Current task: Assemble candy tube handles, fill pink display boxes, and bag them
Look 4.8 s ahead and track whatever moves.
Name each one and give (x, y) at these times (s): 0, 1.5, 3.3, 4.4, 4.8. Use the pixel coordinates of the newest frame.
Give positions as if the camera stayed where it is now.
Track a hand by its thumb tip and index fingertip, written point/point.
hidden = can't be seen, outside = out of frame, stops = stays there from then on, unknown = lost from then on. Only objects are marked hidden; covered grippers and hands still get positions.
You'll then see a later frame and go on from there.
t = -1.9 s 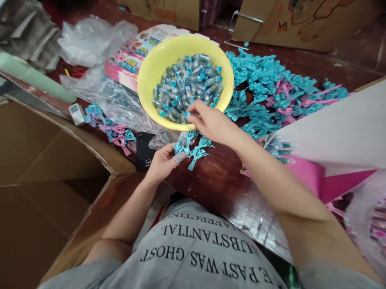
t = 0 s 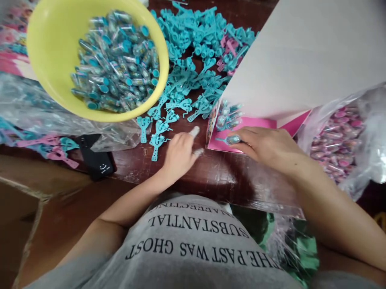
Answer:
blue plastic handles: hidden (150, 154) (145, 154) (199, 170) (230, 145)
clear candy tube with blue cap: hidden hidden (145, 141) (209, 161) (252, 143)
clear candy tube with blue cap: hidden hidden hidden (213, 176) (252, 145)
left hand: (201, 150)/(197, 131) (151, 156)/(154, 160) (154, 154)/(153, 155) (207, 180)/(203, 180) (216, 146)/(207, 118)
right hand: (230, 143)/(225, 138) (130, 108)/(128, 100) unknown

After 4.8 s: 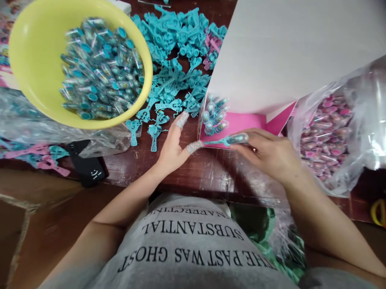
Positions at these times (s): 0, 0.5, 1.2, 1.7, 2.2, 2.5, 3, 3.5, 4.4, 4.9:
blue plastic handles: hidden hidden (135, 137) (120, 152) (133, 154) (122, 152) (131, 152) (161, 153) (238, 109) hidden
clear candy tube with blue cap: hidden hidden hidden (115, 137) (134, 150) (124, 141) (131, 139) (173, 144) (246, 102) (229, 103)
clear candy tube with blue cap: hidden hidden hidden hidden hidden hidden (134, 146) (174, 153) (245, 104) (229, 105)
left hand: (203, 144)/(193, 117) (208, 124)/(212, 100) (142, 155)/(145, 146) (119, 157)/(126, 152) (128, 159)/(135, 149) (122, 155)/(128, 151) (134, 154)/(139, 153) (165, 157)/(165, 153) (231, 112)/(229, 105) (223, 112)/(224, 104)
right hand: (228, 148)/(225, 143) (217, 140)/(221, 141) (112, 108)/(113, 101) (113, 133)/(103, 127) (128, 147)/(147, 153) (113, 108)/(127, 105) (139, 145)/(130, 143) (175, 150)/(175, 151) (242, 109)/(238, 108) (240, 105)/(233, 106)

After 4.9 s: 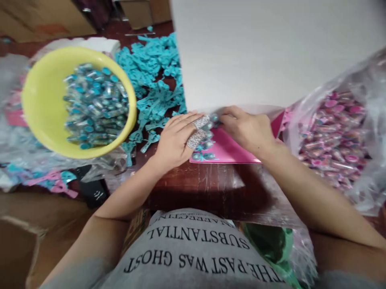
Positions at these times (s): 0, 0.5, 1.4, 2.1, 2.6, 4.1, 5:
blue plastic handles: hidden hidden (122, 177) (110, 175) (125, 176) (220, 163) (219, 126)
clear candy tube with blue cap: hidden hidden (121, 175) (104, 165) (125, 164) (245, 160) (223, 123)
clear candy tube with blue cap: hidden hidden hidden hidden (131, 176) (242, 167) (224, 126)
left hand: (200, 134)/(204, 124) (154, 155)/(156, 147) (121, 179)/(129, 176) (105, 180)/(113, 173) (127, 180)/(133, 174) (225, 171)/(219, 164) (208, 134)/(216, 129)
right hand: (224, 121)/(220, 120) (118, 144)/(117, 135) (121, 176)/(117, 175) (109, 122)/(116, 114) (130, 181)/(127, 175) (248, 174)/(247, 168) (227, 130)/(224, 126)

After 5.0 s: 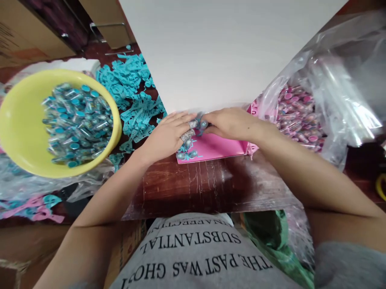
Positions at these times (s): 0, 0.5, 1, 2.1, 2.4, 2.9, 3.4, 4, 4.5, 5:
blue plastic handles: hidden hidden (140, 171) (115, 185) (107, 186) (114, 185) (145, 181) (210, 176) (200, 141) hidden
clear candy tube with blue cap: hidden hidden hidden (111, 183) (104, 175) (113, 173) (154, 173) (242, 176) (208, 137) hidden
clear candy tube with blue cap: hidden hidden hidden hidden hidden (111, 186) (164, 181) (242, 178) (208, 138) hidden
left hand: (189, 133)/(196, 129) (162, 135)/(156, 123) (141, 178)/(142, 172) (109, 191)/(117, 183) (109, 188)/(113, 188) (115, 188)/(124, 185) (153, 187)/(155, 181) (192, 181)/(184, 157) unknown
right hand: (206, 129)/(204, 125) (201, 133)/(204, 131) (85, 159)/(90, 155) (101, 182)/(120, 179) (100, 147)/(106, 140) (114, 185)/(109, 182) (160, 197)/(163, 175) (228, 183)/(218, 173) (209, 142)/(209, 141) (201, 136)/(209, 140)

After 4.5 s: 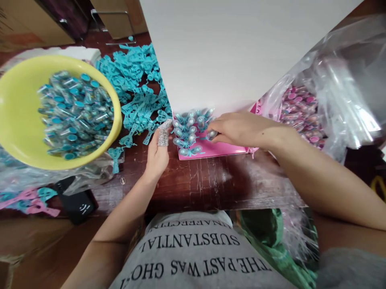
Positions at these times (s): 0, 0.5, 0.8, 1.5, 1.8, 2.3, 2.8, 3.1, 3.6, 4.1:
blue plastic handles: hidden hidden hidden hidden (114, 189) (106, 185) (106, 183) (112, 185) (152, 177) (175, 181)
clear candy tube with blue cap: hidden hidden hidden hidden (91, 163) (108, 179) (101, 170) (110, 173) (155, 164) (187, 171)
clear candy tube with blue cap: hidden hidden hidden hidden hidden hidden hidden (107, 178) (170, 178) (192, 185)
right hand: (212, 139)/(213, 138) (205, 132)/(212, 137) (196, 136)/(194, 112) (89, 142)/(95, 140) (88, 167)/(84, 162) (103, 185)/(109, 180) (81, 146)/(79, 148) (108, 176)/(97, 173) (171, 186)/(167, 179) (199, 187)/(189, 179)

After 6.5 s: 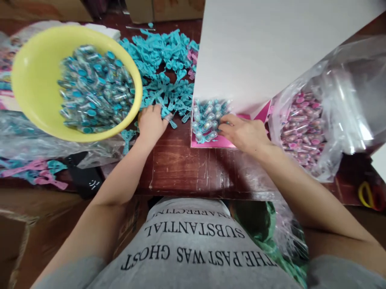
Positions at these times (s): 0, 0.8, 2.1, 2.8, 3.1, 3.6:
blue plastic handles: hidden hidden (137, 158) (125, 164) (126, 166) (172, 163)
clear candy tube with blue cap: hidden hidden (141, 155) (121, 153) (123, 154) (179, 152)
clear candy tube with blue cap: hidden hidden hidden hidden (115, 138) (185, 165)
left hand: (172, 115)/(161, 108) (141, 161)/(145, 152) (134, 162)/(143, 158) (128, 164)/(132, 161) (127, 167)/(134, 164) (176, 166)/(177, 162)

